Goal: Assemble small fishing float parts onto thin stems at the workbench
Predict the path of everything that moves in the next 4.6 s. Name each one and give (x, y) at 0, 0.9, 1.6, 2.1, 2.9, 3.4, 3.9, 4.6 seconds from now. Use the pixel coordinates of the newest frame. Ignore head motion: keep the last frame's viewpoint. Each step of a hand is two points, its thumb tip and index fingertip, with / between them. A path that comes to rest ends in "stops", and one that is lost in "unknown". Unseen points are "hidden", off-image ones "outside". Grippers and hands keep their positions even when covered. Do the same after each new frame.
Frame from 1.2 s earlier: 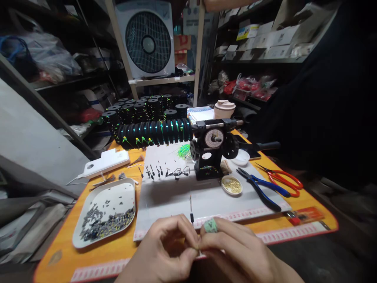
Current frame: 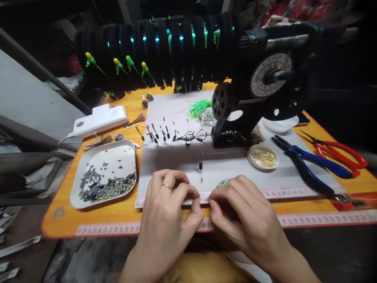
fishing line with black float holder: (201, 166) (202, 166) (219, 164) (220, 164) (207, 168) (209, 168) (208, 167) (220, 164)
left hand: (191, 195)/(197, 199) (189, 197)/(196, 199) (188, 195)/(196, 199) (188, 198)/(195, 200) (214, 202)/(222, 207) (196, 199)/(205, 203) (194, 201)/(201, 205) (216, 201)/(227, 205)
right hand: (215, 198)/(213, 206) (224, 197)/(222, 204) (231, 197)/(229, 203) (232, 198)/(231, 205) (232, 199)/(232, 207) (234, 199)/(233, 205) (230, 199)/(230, 204) (234, 199)/(234, 205)

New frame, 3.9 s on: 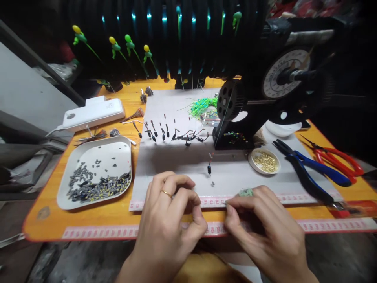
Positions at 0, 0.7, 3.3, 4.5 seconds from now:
fishing line with black float holder: (209, 169) (222, 167) (217, 169) (215, 169)
left hand: (193, 205)/(201, 210) (216, 206)/(229, 211) (197, 206)/(212, 213) (187, 201)/(193, 206)
right hand: (230, 203)/(230, 209) (235, 204)/(235, 211) (239, 203)/(233, 212) (232, 205)/(233, 212)

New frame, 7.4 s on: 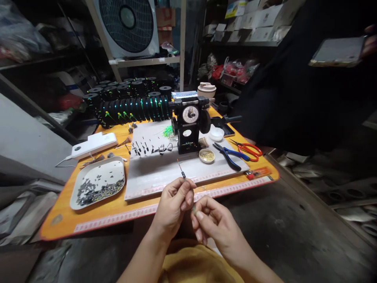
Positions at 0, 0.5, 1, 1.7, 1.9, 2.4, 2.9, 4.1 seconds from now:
red-handled scissors: (247, 150) (247, 150) (247, 150) (223, 245) (221, 242) (219, 239) (243, 149) (238, 149)
fishing line with black float holder: (183, 175) (180, 179) (178, 178) (178, 180) (176, 181) (175, 180) (173, 181) hidden
left hand: (193, 180)/(195, 188) (194, 196)/(195, 199) (190, 194)/(190, 193) (186, 196)/(191, 199) (182, 197)/(188, 200) (181, 195)/(186, 199) (180, 196)/(186, 199) (190, 213)/(191, 231)
right hand: (193, 210)/(197, 219) (191, 221)/(194, 229) (243, 157)/(241, 154) (208, 264)/(195, 237) (201, 249)/(194, 241) (205, 245)/(189, 231) (240, 146)/(243, 146) (180, 161)/(185, 168)

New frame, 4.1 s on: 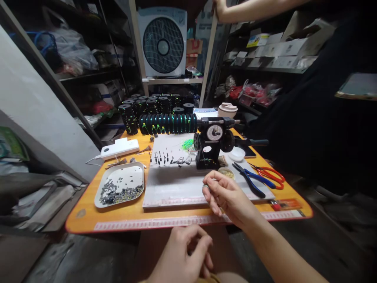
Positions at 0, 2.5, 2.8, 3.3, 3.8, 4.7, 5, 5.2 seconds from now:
small grey sinker sleeve: hidden hidden (119, 170) (168, 222) (173, 227) stops
left hand: (209, 236)/(210, 258) (127, 176)/(125, 176) (124, 170)/(122, 171) (166, 218)/(168, 223) (176, 225)/(171, 224) (178, 226)/(172, 223) (176, 229)/(168, 220) (176, 229)/(167, 219)
right hand: (206, 178)/(208, 185) (179, 227)/(169, 230) (183, 228)/(174, 231) (180, 229)/(177, 241) (182, 233)/(181, 246) (183, 233)/(181, 246) (183, 230)/(179, 240) (184, 231)/(182, 242)

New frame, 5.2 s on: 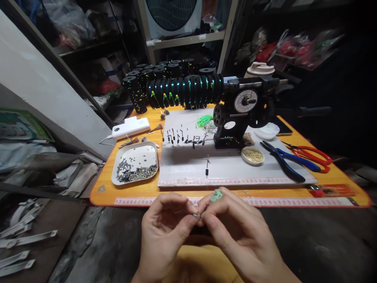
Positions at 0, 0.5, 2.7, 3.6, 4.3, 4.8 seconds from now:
fishing line with black float holder: (207, 172) (205, 172) hidden (208, 169) (225, 170) (219, 171)
tiny brass swivel: hidden hidden hidden (236, 212) (235, 213) (232, 222)
right hand: (207, 217)/(207, 230) (208, 216)/(206, 229) (261, 148)/(258, 152) (241, 216)/(243, 223) (233, 213)/(235, 215) (233, 232)/(241, 226)

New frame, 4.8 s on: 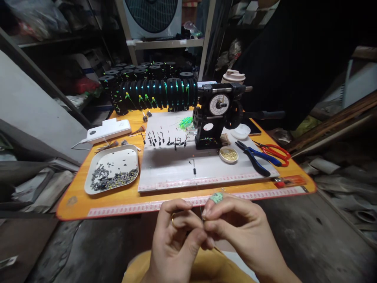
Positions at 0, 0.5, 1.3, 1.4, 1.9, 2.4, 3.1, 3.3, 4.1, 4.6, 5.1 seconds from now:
fishing line with black float holder: (194, 171) (189, 171) (192, 171) (183, 171) (186, 172) (193, 176) (192, 178) (199, 176) (198, 170) (191, 170) (198, 170)
tiny brass swivel: (204, 220) (205, 221) (204, 234) hidden hidden hidden hidden hidden hidden (200, 195) (208, 194)
left hand: (202, 226)/(191, 210) (201, 229)/(189, 212) (194, 239)/(185, 224) (195, 238)/(187, 223) (198, 213)/(205, 214) (196, 206)/(200, 208) (195, 216)/(198, 201) (199, 212)/(211, 203) (197, 198)/(208, 202) (189, 193)/(196, 198) (187, 190)/(195, 196)
right hand: (205, 229)/(212, 223) (203, 231)/(212, 226) (201, 234)/(195, 227) (201, 231)/(198, 235) (220, 232)/(221, 243) (205, 207)/(210, 202) (202, 208)/(211, 206) (203, 206)/(215, 204) (200, 198)/(210, 194) (208, 192)/(204, 190) (211, 198)/(211, 197)

